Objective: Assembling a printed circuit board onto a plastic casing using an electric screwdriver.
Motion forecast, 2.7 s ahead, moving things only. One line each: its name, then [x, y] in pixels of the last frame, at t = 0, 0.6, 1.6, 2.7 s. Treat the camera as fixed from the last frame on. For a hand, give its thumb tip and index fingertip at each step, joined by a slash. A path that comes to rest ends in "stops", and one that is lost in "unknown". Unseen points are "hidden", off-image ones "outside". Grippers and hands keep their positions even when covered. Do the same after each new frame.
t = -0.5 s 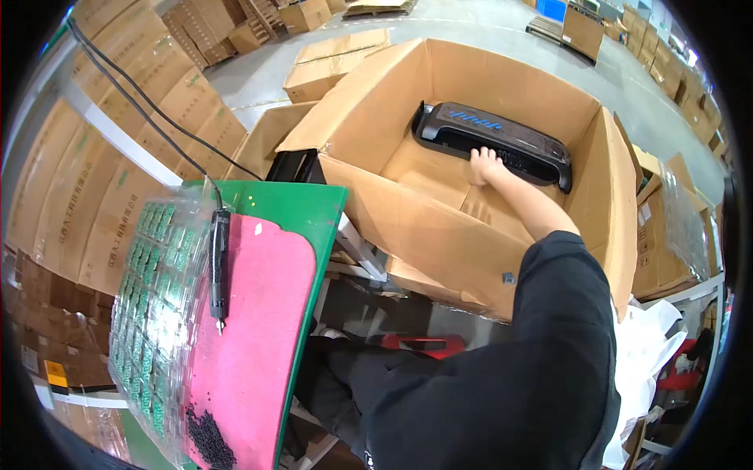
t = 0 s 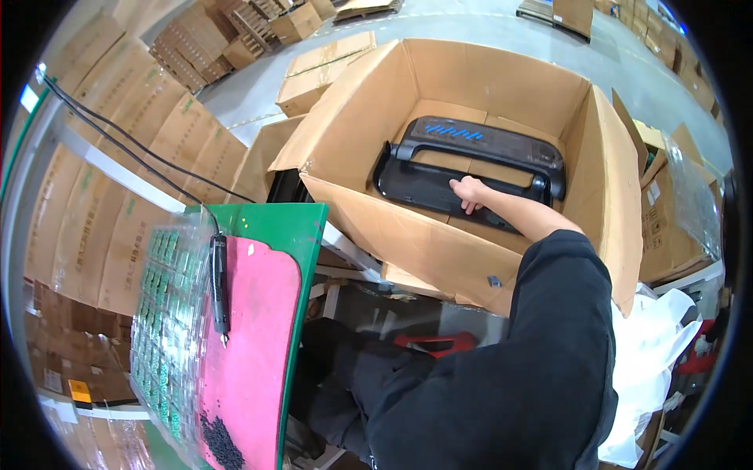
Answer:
black plastic casing: [453, 193] [460, 172] [267, 350] [213, 417]
left hand: outside outside [209, 399]/[196, 388] [179, 413]/[158, 412]
right hand: [451, 184]/[459, 198] [498, 140]/[493, 149] [310, 325]/[296, 333] [173, 379]/[153, 380]

